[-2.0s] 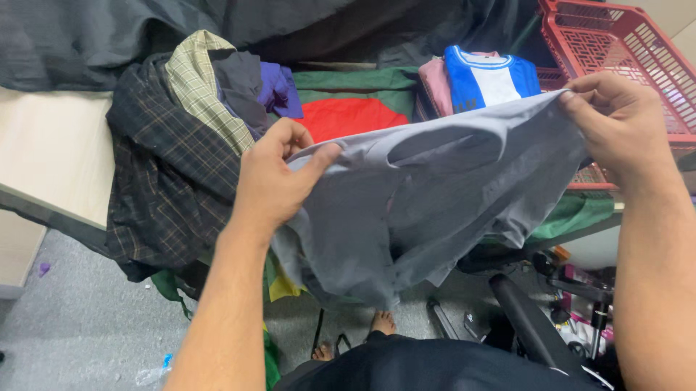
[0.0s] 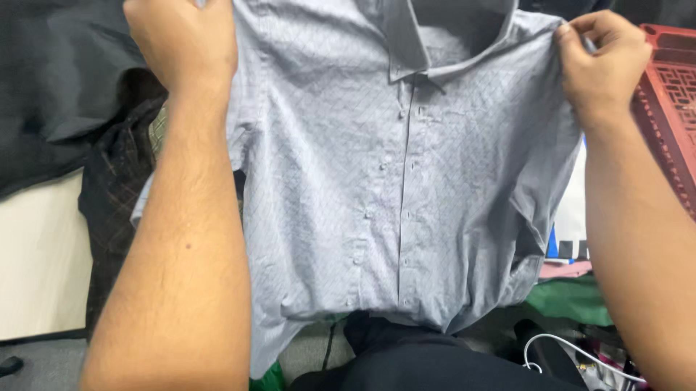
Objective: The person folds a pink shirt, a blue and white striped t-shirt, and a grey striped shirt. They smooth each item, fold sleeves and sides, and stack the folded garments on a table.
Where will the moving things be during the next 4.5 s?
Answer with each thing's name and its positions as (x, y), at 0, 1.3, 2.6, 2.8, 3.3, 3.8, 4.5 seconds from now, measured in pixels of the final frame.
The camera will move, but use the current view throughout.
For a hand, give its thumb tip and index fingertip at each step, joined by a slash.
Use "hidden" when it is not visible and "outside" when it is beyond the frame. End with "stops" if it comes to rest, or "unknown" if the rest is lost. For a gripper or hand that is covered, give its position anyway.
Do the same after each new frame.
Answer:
grey striped button-up shirt: (397, 174) (375, 170) (383, 179) stops
left hand: outside (365, 173)/(352, 141) (376, 151)/(375, 145) (376, 149)/(374, 147) (372, 142)/(374, 142) stops
right hand: (568, 34)/(574, 31) (390, 160)/(390, 139) (380, 149)/(393, 145) (386, 148)/(392, 147) (391, 142)/(390, 143) (383, 140)/(384, 142) (383, 137)/(381, 139)

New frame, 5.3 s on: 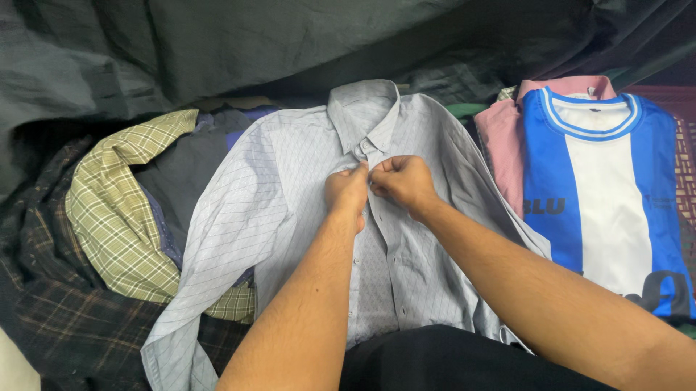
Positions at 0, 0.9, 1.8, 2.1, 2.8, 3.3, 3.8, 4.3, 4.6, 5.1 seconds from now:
grey striped button-up shirt: (375, 227) (374, 229) (375, 229) (377, 227) (378, 232) (381, 234) (380, 237) (387, 245) stops
left hand: (366, 165)/(369, 177) (362, 172)/(367, 176) (372, 177)/(365, 171) (364, 205)/(361, 197) (363, 220)/(360, 215) (360, 219)/(359, 215) (359, 218)/(361, 211) (368, 221)/(370, 213) stops
right hand: (372, 174)/(374, 177) (372, 176)/(372, 180) (380, 170)/(382, 175) (390, 197)/(393, 198) (386, 220)/(387, 217) (389, 213)/(390, 215) (389, 216)/(392, 216) (400, 215)/(402, 222) (402, 212)/(404, 218) (391, 216)/(392, 209)

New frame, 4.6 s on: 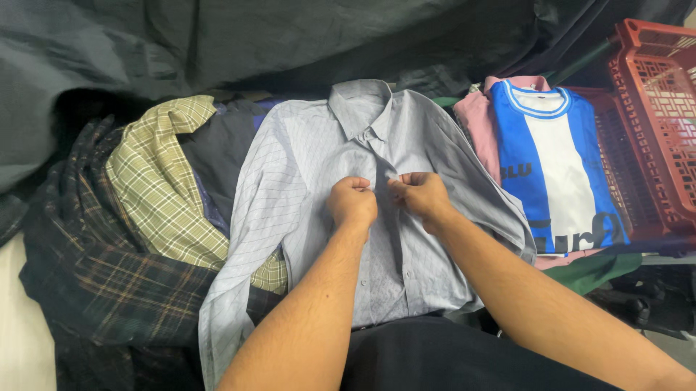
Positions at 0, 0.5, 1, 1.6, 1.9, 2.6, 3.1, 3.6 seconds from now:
left hand: (367, 194)/(368, 185) (368, 190)/(369, 184) (359, 189)/(359, 182) (362, 186)/(359, 183) (363, 189)/(361, 181) (366, 190)/(364, 180) (362, 188)/(363, 184) (358, 188)/(351, 183)
right hand: (391, 183)/(392, 189) (382, 187)/(381, 182) (371, 189)/(369, 177) (369, 188)/(368, 178) (373, 185)/(372, 180) (374, 185)/(375, 175) (373, 181)/(385, 162) (370, 182)/(384, 162)

